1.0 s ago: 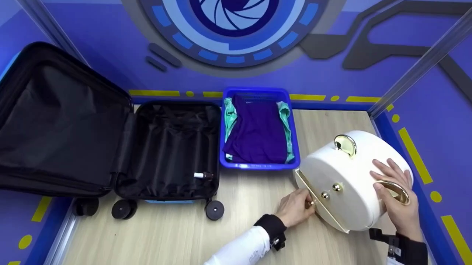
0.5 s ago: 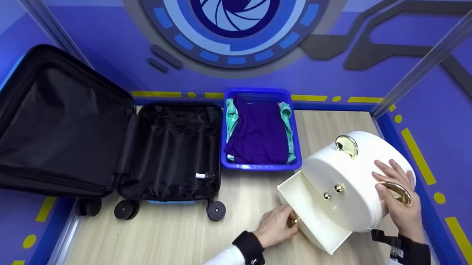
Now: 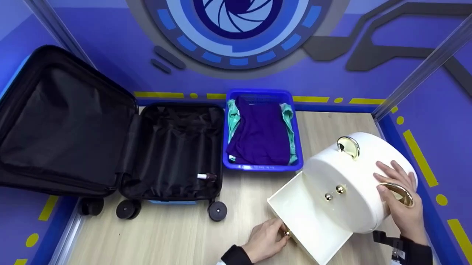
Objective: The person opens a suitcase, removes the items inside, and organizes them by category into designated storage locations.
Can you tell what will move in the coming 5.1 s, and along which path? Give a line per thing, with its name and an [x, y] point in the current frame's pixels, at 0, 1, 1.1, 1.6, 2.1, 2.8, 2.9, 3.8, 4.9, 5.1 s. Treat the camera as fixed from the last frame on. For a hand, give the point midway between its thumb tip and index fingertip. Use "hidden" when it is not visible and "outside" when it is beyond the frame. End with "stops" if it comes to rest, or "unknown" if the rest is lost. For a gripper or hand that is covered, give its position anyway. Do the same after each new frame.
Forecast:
dark red nail polish bottle: [206, 177] [206, 177] [206, 177] hidden hidden hidden hidden [305, 222] [300, 218] [300, 218]
left hand: [290, 237] [224, 155] [220, 161] [217, 180] [215, 173] [267, 166] [281, 176] [311, 224] [277, 230] [283, 238]

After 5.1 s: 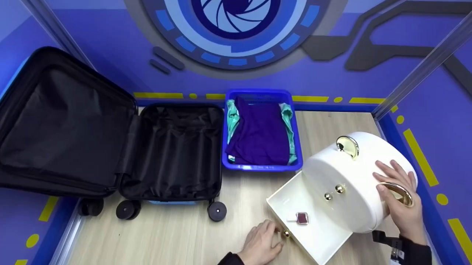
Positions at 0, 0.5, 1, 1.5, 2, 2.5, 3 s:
white drawer with gold knob: [308, 219] [310, 216] [317, 208] [323, 202] stops
dark red nail polish bottle: [299, 218] [302, 214] [314, 202] hidden hidden hidden hidden
left hand: [283, 238] [290, 230] [304, 216] [315, 207] [318, 204] [302, 207] [294, 214]
right hand: [379, 182] [378, 183] [379, 183] [379, 183] [378, 184] [393, 183] [346, 188]

